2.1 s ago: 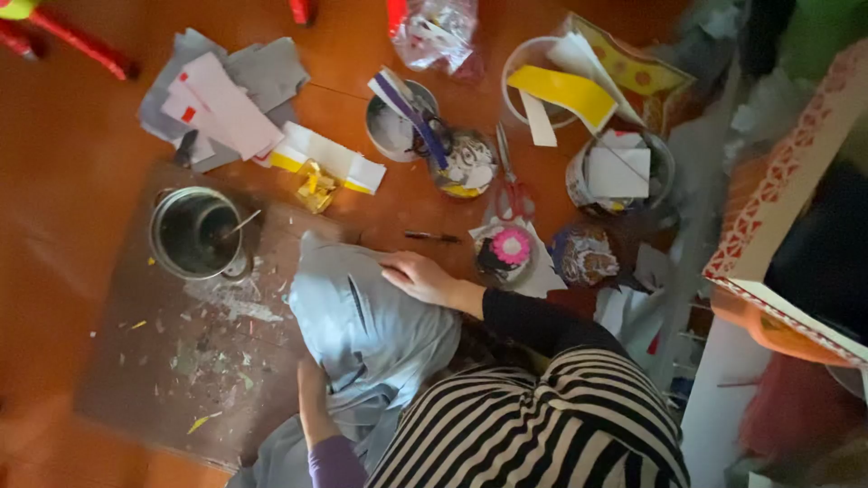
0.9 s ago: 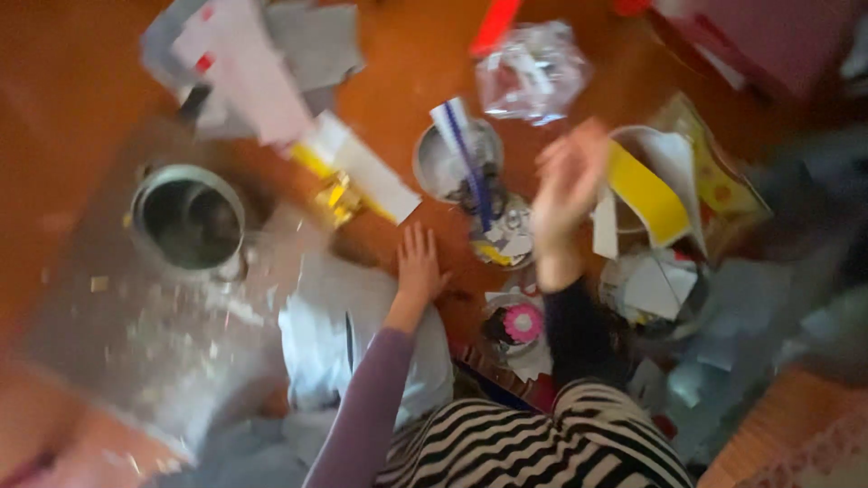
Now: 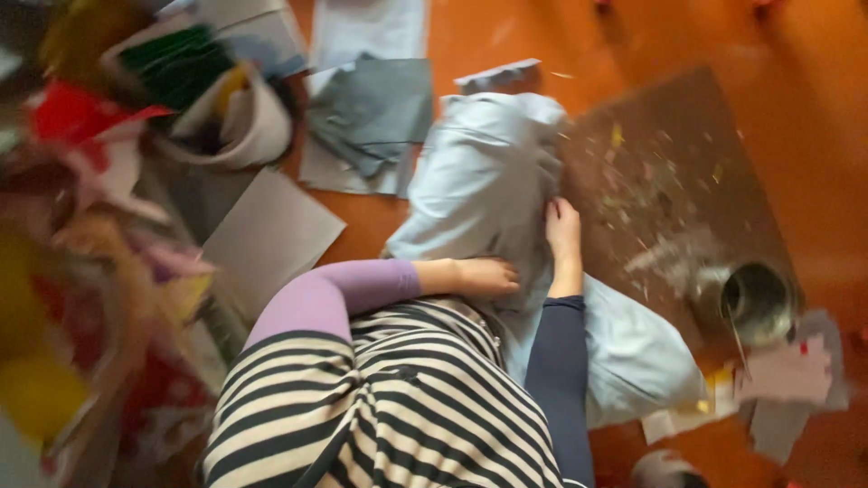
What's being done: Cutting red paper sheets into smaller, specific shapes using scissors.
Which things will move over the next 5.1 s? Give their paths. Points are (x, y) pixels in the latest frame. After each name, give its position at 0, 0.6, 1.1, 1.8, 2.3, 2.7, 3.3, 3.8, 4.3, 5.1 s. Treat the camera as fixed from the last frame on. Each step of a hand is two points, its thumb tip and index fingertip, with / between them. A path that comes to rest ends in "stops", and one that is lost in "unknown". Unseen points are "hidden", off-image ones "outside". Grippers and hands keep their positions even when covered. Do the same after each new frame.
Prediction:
left hand: (503, 298)/(506, 292) (224, 121)/(228, 113) (195, 141)/(204, 126) (212, 140)/(206, 118) (205, 130)/(203, 123) (195, 141)/(192, 140) (179, 139)/(166, 129) (186, 146)/(189, 140) (187, 154)/(192, 140) (137, 112)/(142, 108)
right hand: (546, 206)/(547, 203) (504, 193)/(506, 180) (534, 190)/(532, 180) (528, 184)/(528, 177) (523, 173)/(535, 201) (523, 168)/(531, 183) (529, 171)/(527, 166) (527, 167)/(526, 161) (524, 165)/(527, 167) (523, 168)/(520, 162)

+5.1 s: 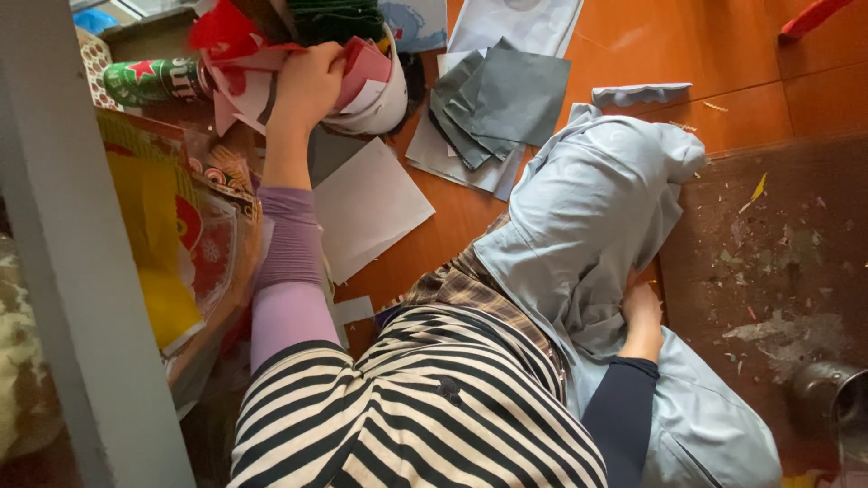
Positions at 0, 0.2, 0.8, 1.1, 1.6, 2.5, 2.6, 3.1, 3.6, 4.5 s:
folded red paper sheets: (364, 68) (369, 71) (370, 78) (364, 40) (464, 124) (616, 251) (616, 255) (656, 278) (689, 289) (707, 317)
small pinkish-red paper piece: hidden hidden hidden hidden hidden (570, 280) (570, 283) (621, 293) (669, 327) (680, 287)
left hand: (342, 55)/(346, 50) (355, 67)/(358, 59) (366, 66)/(374, 59) (343, 21)/(357, 12) unknown
right hand: (630, 272)/(629, 262) (629, 270)/(630, 266) (629, 264)/(627, 275) (628, 260)/(627, 267) (631, 259)/(632, 265) (632, 272)/(639, 245) (633, 274)/(641, 246) (670, 296)/(682, 276) (673, 323)/(698, 324) (723, 358)/(709, 352)

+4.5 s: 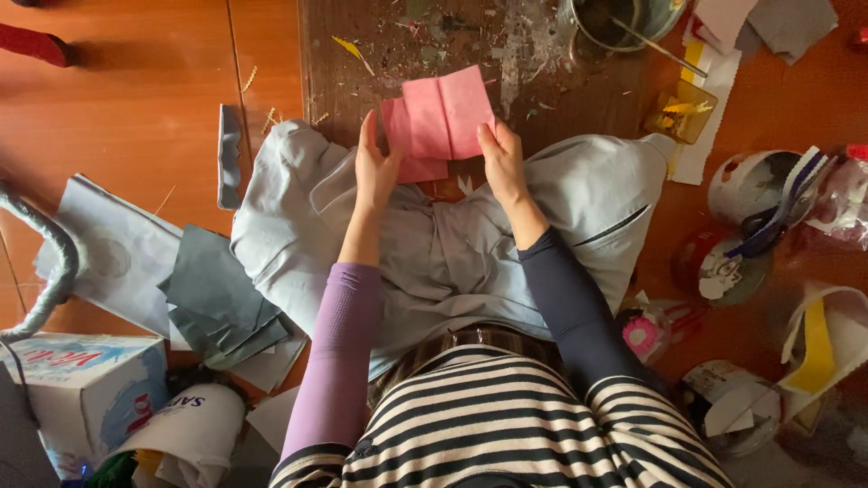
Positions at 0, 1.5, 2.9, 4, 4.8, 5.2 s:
folded red paper sheets: (448, 115) (424, 134) (459, 141) (446, 176) (460, 198) (461, 200)
small pinkish-red paper piece: (406, 146) (414, 119) stops
left hand: (399, 140)/(370, 110) (417, 144)/(426, 128) (381, 126)/(384, 114) (416, 146)/(408, 121) (437, 163)/(426, 149) (435, 164)/(423, 157)
right hand: (481, 123)/(475, 132) (423, 169)/(436, 130) (472, 142)/(470, 134) (465, 160)/(476, 157) (464, 187)/(490, 184) (464, 188)/(486, 182)

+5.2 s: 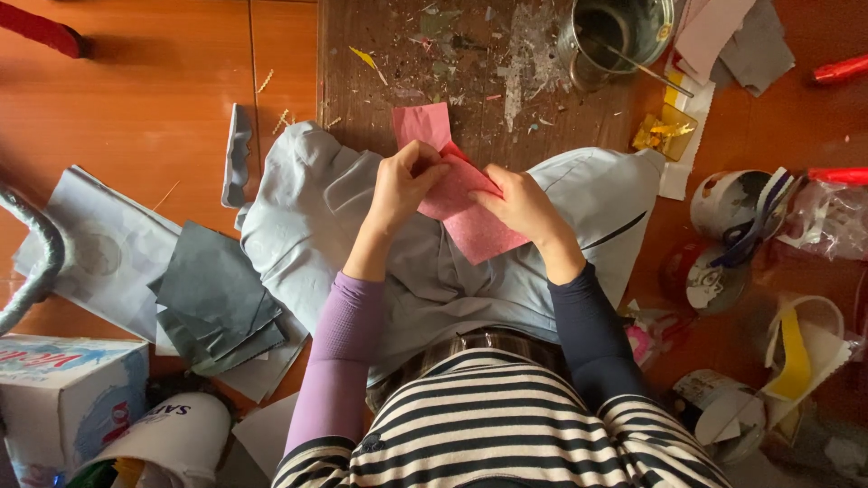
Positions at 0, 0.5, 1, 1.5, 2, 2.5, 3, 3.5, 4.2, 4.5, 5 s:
red-handled scissors: (679, 324) (679, 324) (679, 324) (679, 324) (679, 324) (679, 324) (679, 324) (679, 324) (697, 379) (676, 277) (438, 240)
folded red paper sheets: (469, 206) (475, 208) (469, 177) (472, 167) (473, 208) (450, 153) (489, 236) (454, 153) (356, 102) (328, 107) (367, 127)
left hand: (446, 169)/(435, 163) (454, 194)/(457, 179) (436, 169)/(442, 165) (431, 164)/(436, 155) (461, 200)/(446, 196) (431, 153)/(438, 156) (450, 213)/(468, 200) (433, 168)/(431, 137) (333, 120)/(333, 110) (306, 128)/(311, 114) (334, 150)/(343, 140)
right hand: (473, 194)/(494, 189) (473, 196)/(491, 186) (510, 179)/(513, 173) (534, 142)/(535, 153) (488, 161)/(497, 165) (476, 158)/(471, 161) (498, 210)/(513, 210) (714, 316)/(713, 311) (698, 373)/(717, 378) (648, 296)/(649, 282) (427, 263)/(426, 242)

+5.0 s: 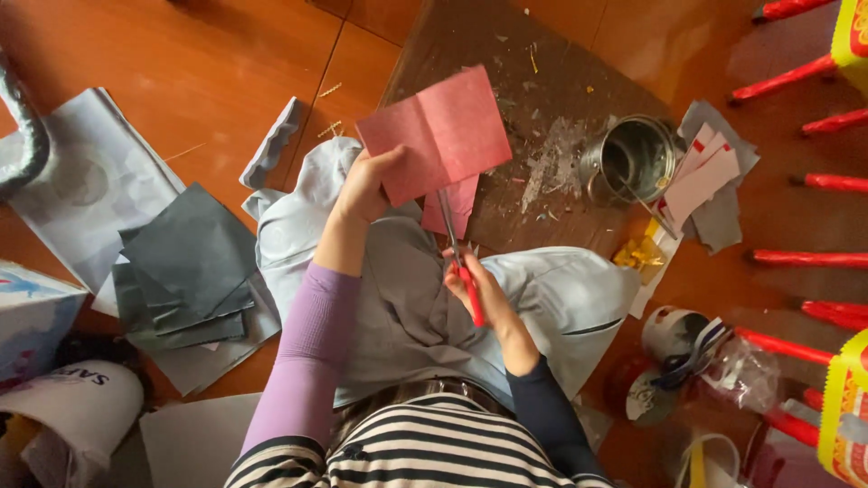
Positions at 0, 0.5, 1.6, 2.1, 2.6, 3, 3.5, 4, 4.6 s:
red-handled scissors: (458, 258) (454, 228) (459, 216) (460, 209) (504, 191) (527, 201) (524, 204) (520, 265) (526, 294)
folded red paper sheets: (431, 134) (438, 151) (428, 167) (432, 169) (450, 193) (477, 203) (468, 175) (452, 177) (433, 171)
folded red paper half: hidden hidden (486, 165) (499, 169) (516, 173) stops
left hand: (395, 145)/(404, 139) (408, 150)/(416, 142) (421, 159)/(430, 160) (424, 162)/(433, 162) (445, 185)/(456, 180) (454, 186)/(454, 190) (449, 166)/(451, 142) (431, 162)/(430, 116) (424, 153)/(429, 115)
right hand: (446, 276)/(446, 257) (445, 244)/(442, 238) (448, 213)/(444, 227) (448, 204)/(446, 220) (469, 210)/(482, 190) (491, 210)/(508, 198) (490, 217)/(501, 209) (513, 289)/(500, 263) (543, 328)/(499, 299)

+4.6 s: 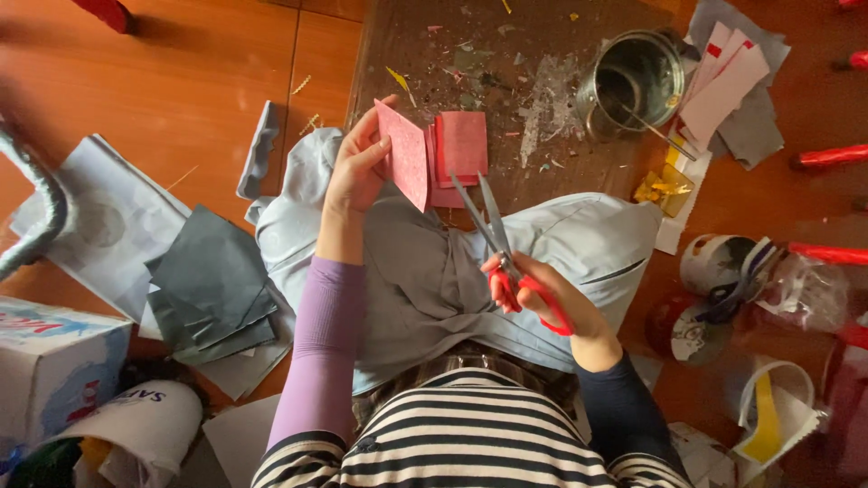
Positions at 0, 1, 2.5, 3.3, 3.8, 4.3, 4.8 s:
red-handled scissors: (505, 260) (481, 278) (502, 255) (491, 245) (488, 240) (471, 246) (522, 192)
folded red paper sheets: (404, 153) (392, 147) (423, 176) (447, 201) (450, 217) (460, 194) (463, 199)
left hand: (389, 137)/(391, 97) (382, 131)/(384, 91) (403, 155)/(402, 107) (429, 180)/(442, 150) (446, 197)/(460, 178) (439, 176)/(453, 156) (448, 183)/(448, 171)
right hand: (525, 292)/(485, 270) (497, 304)/(462, 293) (533, 266)/(482, 260) (511, 263)/(479, 271) (495, 253)/(482, 274) (461, 275)/(473, 254) (490, 217)/(513, 185)

